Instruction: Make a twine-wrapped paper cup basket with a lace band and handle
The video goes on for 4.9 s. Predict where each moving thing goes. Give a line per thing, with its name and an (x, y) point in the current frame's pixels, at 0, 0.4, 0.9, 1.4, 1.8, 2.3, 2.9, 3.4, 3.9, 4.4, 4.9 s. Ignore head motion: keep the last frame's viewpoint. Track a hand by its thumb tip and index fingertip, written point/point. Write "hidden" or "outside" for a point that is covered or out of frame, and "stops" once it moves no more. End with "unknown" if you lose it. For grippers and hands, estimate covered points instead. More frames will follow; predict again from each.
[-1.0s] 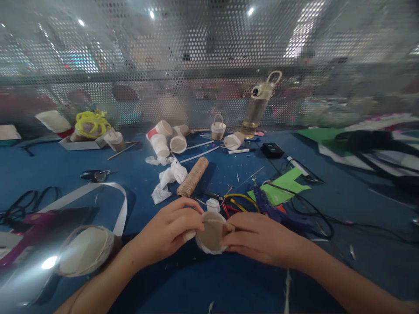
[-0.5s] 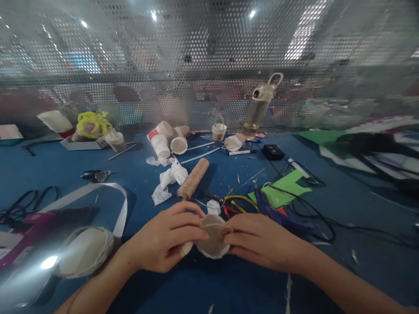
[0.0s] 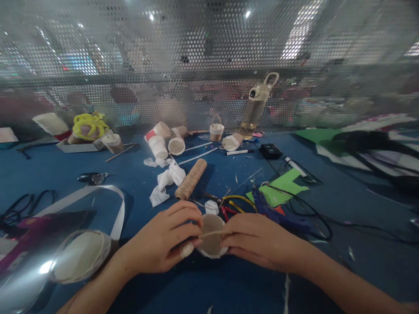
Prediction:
left hand: (196, 239)/(202, 241) (197, 234)/(200, 236) (198, 227)/(200, 230) (200, 230)/(207, 224) (201, 232)/(202, 231) (197, 234)/(200, 236) (194, 237)/(198, 240) (193, 234)/(198, 240) (197, 234)/(201, 237) (196, 232)/(204, 235) (196, 228)/(206, 211)
right hand: (229, 250)/(220, 246) (228, 248)/(219, 243) (227, 246)/(223, 248) (231, 238)/(223, 233) (229, 238)/(225, 236) (233, 240)/(216, 230) (231, 258)/(219, 263) (234, 248)/(216, 253) (230, 245)/(212, 245) (229, 255)/(214, 256) (224, 263)/(215, 263)

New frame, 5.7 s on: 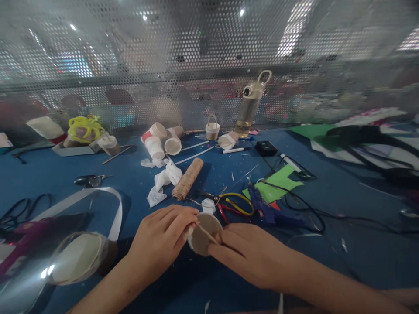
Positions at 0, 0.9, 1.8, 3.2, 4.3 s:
twine-wrapped paper cup basket with lace band and handle: (205, 235) (204, 233) (208, 251) (211, 253) (212, 253)
left hand: (192, 222)/(196, 222) (192, 221)/(197, 224) (199, 235)/(201, 246) (201, 252)/(199, 254) (207, 283)/(202, 252)
right hand: (217, 250)/(210, 251) (220, 246)/(217, 250) (227, 260)/(224, 266) (235, 252)/(226, 260) (232, 260)/(223, 256)

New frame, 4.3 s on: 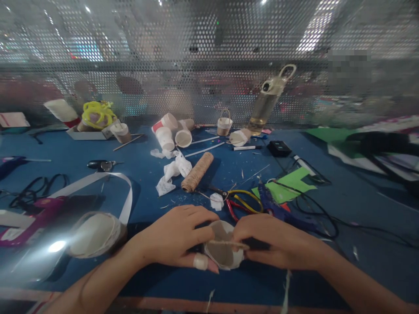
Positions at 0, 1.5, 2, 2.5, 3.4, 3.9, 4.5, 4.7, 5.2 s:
left hand: (219, 272)/(212, 243) (211, 248)/(215, 247) (212, 250)/(213, 248) (213, 277)/(214, 251) (213, 269)/(213, 250) (214, 267)/(213, 250) (212, 264)/(211, 248) (213, 267)/(213, 248) (212, 248)/(216, 246)
right hand: (242, 254)/(234, 249) (243, 252)/(243, 259) (242, 254)/(244, 261) (244, 271)/(237, 255) (242, 263)/(239, 258) (244, 265)/(243, 258) (246, 254)/(242, 252) (245, 254)/(243, 254) (247, 253)/(239, 246)

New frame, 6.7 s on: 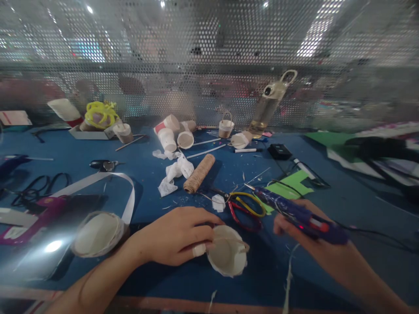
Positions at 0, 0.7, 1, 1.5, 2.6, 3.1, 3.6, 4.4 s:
twine-wrapped paper cup basket with lace band and handle: (227, 250) (226, 251) (224, 249) (220, 231) (206, 204) (207, 204) (212, 207) (213, 210)
dark blue hot glue gun: (300, 217) (278, 235) (278, 235) (284, 219) (294, 203) (283, 222) (283, 232) (281, 235)
left hand: (212, 248)/(217, 244) (215, 280)/(219, 233) (216, 278)/(223, 228) (213, 260)/(220, 210) (193, 214)/(196, 181) (193, 199)/(200, 178) (198, 201)/(207, 182) (199, 202)/(208, 184)
right hand: (275, 221)/(279, 214) (246, 254)/(252, 241) (246, 254)/(253, 242) (247, 235)/(261, 229) (261, 207)/(272, 212) (262, 225)/(277, 230) (260, 236)/(274, 235) (256, 234)/(275, 236)

